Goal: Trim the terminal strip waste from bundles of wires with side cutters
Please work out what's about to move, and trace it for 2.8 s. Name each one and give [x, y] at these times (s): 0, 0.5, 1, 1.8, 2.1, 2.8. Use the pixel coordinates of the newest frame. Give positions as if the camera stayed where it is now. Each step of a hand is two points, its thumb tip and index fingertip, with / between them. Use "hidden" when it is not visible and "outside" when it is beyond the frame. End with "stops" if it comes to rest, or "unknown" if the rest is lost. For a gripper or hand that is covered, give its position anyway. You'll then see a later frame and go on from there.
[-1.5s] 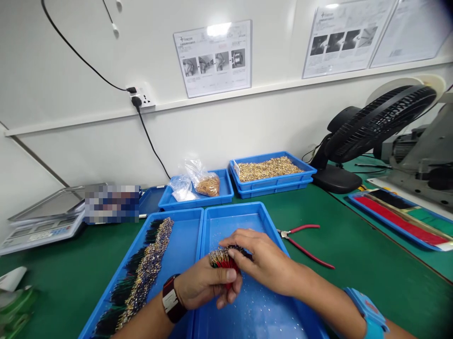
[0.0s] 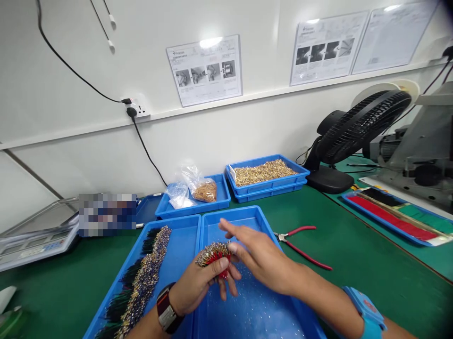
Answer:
left hand: [229, 258]/[237, 267] [231, 263]/[235, 268] [230, 260]/[230, 269] [227, 261]/[225, 262] [228, 261]/[225, 261] [230, 256]/[231, 268]
right hand: [230, 246]/[217, 224] [226, 253]/[224, 252] [227, 252]/[227, 254] [226, 255]/[229, 253] [225, 255]/[229, 252] [225, 248]/[220, 250]

